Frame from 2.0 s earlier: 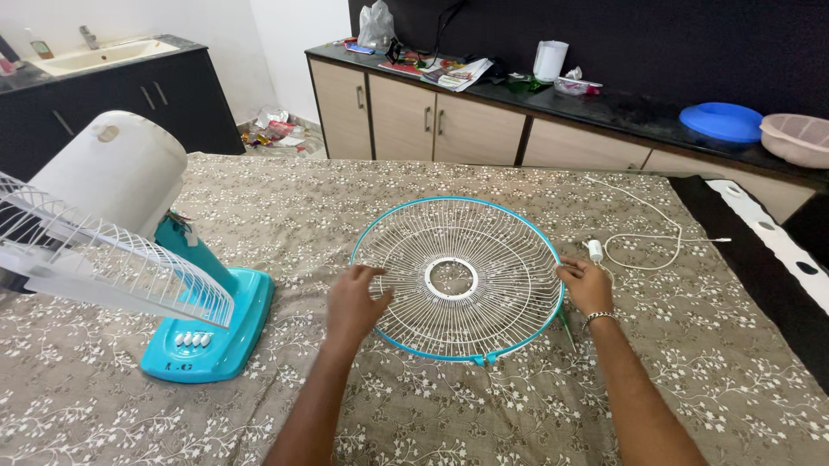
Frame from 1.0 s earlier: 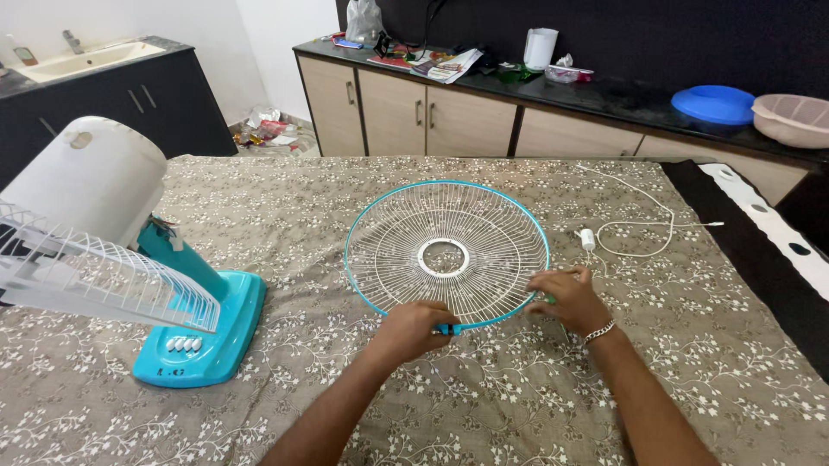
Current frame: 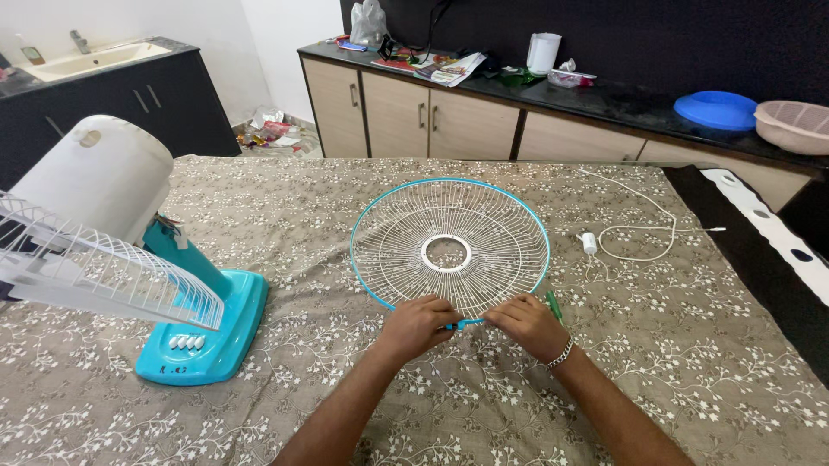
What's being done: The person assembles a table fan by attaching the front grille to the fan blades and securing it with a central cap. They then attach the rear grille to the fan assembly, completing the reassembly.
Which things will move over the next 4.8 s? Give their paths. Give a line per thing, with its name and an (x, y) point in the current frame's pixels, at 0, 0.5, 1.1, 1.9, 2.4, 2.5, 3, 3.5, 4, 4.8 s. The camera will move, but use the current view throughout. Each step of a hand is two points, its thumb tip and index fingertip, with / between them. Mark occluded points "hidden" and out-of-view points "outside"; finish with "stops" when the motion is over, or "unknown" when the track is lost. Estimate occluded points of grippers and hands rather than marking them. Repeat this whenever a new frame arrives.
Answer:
green-handled screwdriver: (554, 307) (554, 307) (555, 312) (556, 318) (578, 276) (574, 280) (430, 317) (425, 314) (430, 318) (431, 322)
left hand: (454, 334)/(459, 319) (456, 330)/(462, 316) (389, 309)/(390, 302) (376, 283)/(365, 287) (383, 276)/(366, 274) (381, 276)/(382, 276) (382, 272)/(353, 269) (394, 305)/(392, 289) (396, 306)/(393, 292) (396, 307)/(396, 295)
right hand: (491, 326)/(487, 315) (489, 326)/(484, 315) (513, 318)/(510, 307) (546, 303)/(568, 296) (568, 287)/(572, 282) (561, 283)/(567, 275) (432, 327)/(430, 318) stops

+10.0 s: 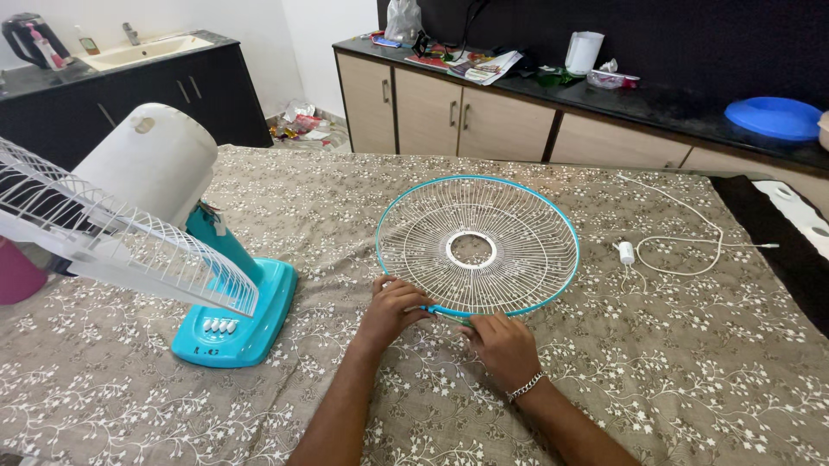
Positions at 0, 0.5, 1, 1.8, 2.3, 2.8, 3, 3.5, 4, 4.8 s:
green-handled screwdriver: (462, 321) (462, 321) (461, 321) (463, 321) (463, 323) (488, 320) (530, 321) (625, 323) (629, 337) (629, 337)
left hand: (432, 319)/(432, 305) (435, 320)/(435, 306) (434, 321)/(433, 306) (438, 320)/(437, 307) (438, 321)/(437, 308) (433, 315)/(431, 294) (409, 305)/(407, 289) (470, 338)/(476, 320) (441, 327)/(436, 311) (428, 317)/(423, 304)
right hand: (461, 334)/(474, 329) (462, 331)/(473, 325) (460, 332)/(472, 327) (461, 331)/(473, 328) (464, 331)/(474, 330) (474, 321)/(482, 335) (528, 288)/(524, 297) (614, 326)/(631, 309) (465, 346)/(467, 313) (472, 337)/(476, 323)

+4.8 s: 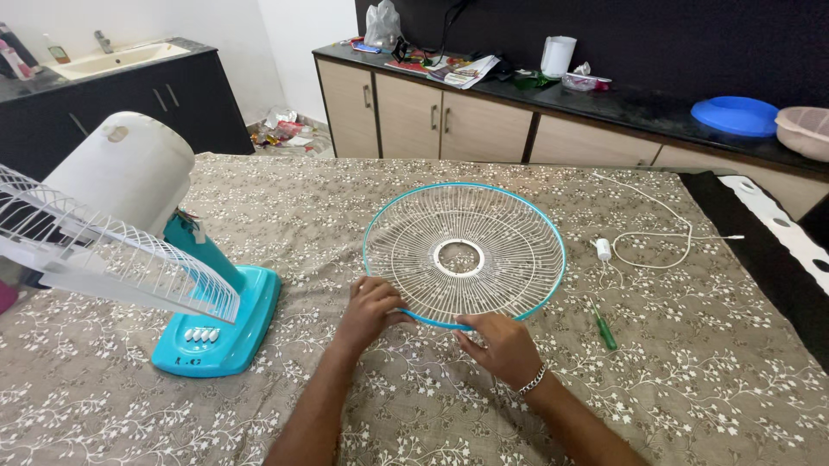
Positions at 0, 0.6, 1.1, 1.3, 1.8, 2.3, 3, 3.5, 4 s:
round white wire fan grille with turquoise rim: (461, 258) (450, 272) (451, 287) (452, 285) (448, 248) (440, 249) (447, 257) (423, 264) (437, 256)
left hand: (413, 318)/(407, 306) (345, 265)/(347, 262) (351, 261)/(351, 254) (353, 255)/(351, 251) (383, 298)/(378, 274) (428, 326)/(429, 316) (385, 283)/(372, 289) (396, 271)/(394, 257) (343, 278)/(335, 261)
right hand: (456, 336)/(459, 322) (460, 360)/(460, 348) (434, 384)/(431, 368) (436, 380)/(436, 366) (542, 287)/(537, 263) (460, 334)/(452, 315) (493, 350)/(481, 326) (496, 320)/(496, 302) (499, 325)/(492, 315)

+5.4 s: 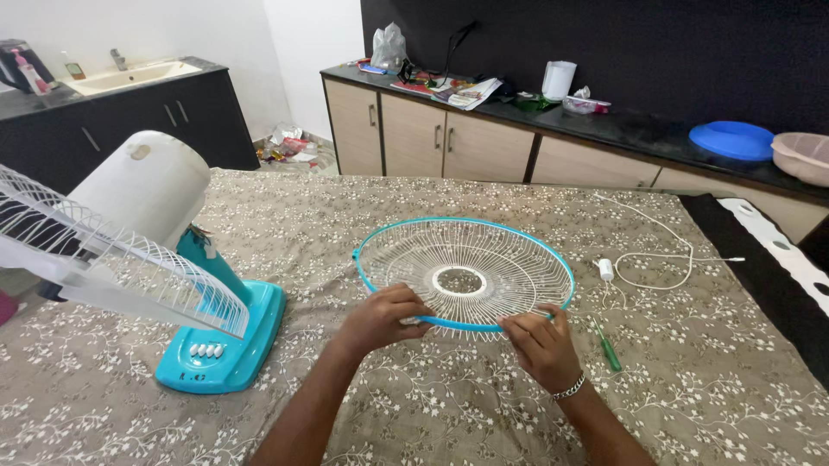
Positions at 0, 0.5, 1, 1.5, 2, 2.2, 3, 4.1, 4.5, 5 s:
round white wire fan grille with turquoise rim: (461, 277) (460, 282) (459, 276) (465, 298) (464, 299) (463, 301) (463, 302) (480, 319) (479, 319) (483, 314)
left hand: (430, 325)/(432, 315) (425, 327)/(432, 313) (361, 294)/(363, 284) (365, 289)/(367, 289) (362, 280)/(366, 286) (361, 283)/(365, 291) (363, 286)/(366, 289) (379, 281)/(386, 280) (378, 284)/(388, 278) (381, 282)/(375, 270)
right hand: (506, 333)/(500, 320) (512, 328)/(514, 312) (471, 364)/(467, 333) (459, 368)/(460, 363) (422, 357)/(413, 309) (420, 360)/(414, 318) (425, 360)/(421, 319) (406, 371)/(395, 322) (406, 370)/(397, 322) (405, 356)/(397, 312)

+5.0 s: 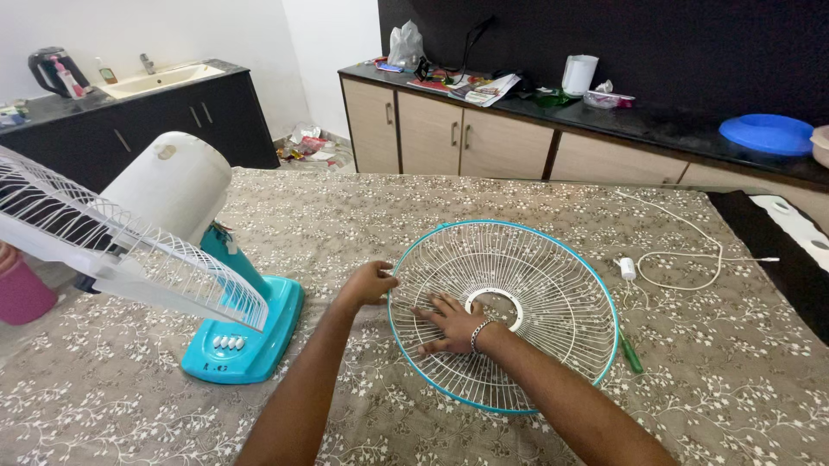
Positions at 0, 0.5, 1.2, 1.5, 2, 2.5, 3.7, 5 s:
round white wire fan grille with turquoise rim: (499, 312) (496, 314) (501, 311) (501, 311) (500, 314) (481, 308) (484, 292) (483, 283)
left hand: (397, 279)/(391, 267) (392, 306)/(395, 300) (396, 297)/(394, 285) (397, 318)/(394, 304) (396, 313)/(399, 308) (382, 290)/(370, 282) (384, 282)/(374, 268) (435, 345)/(439, 334)
right hand: (420, 353)/(412, 309) (425, 362)/(416, 315) (423, 352)/(418, 308) (432, 372)/(411, 315) (425, 371)/(413, 316) (448, 355)/(435, 322) (477, 380)/(466, 367) (473, 360)/(477, 355)

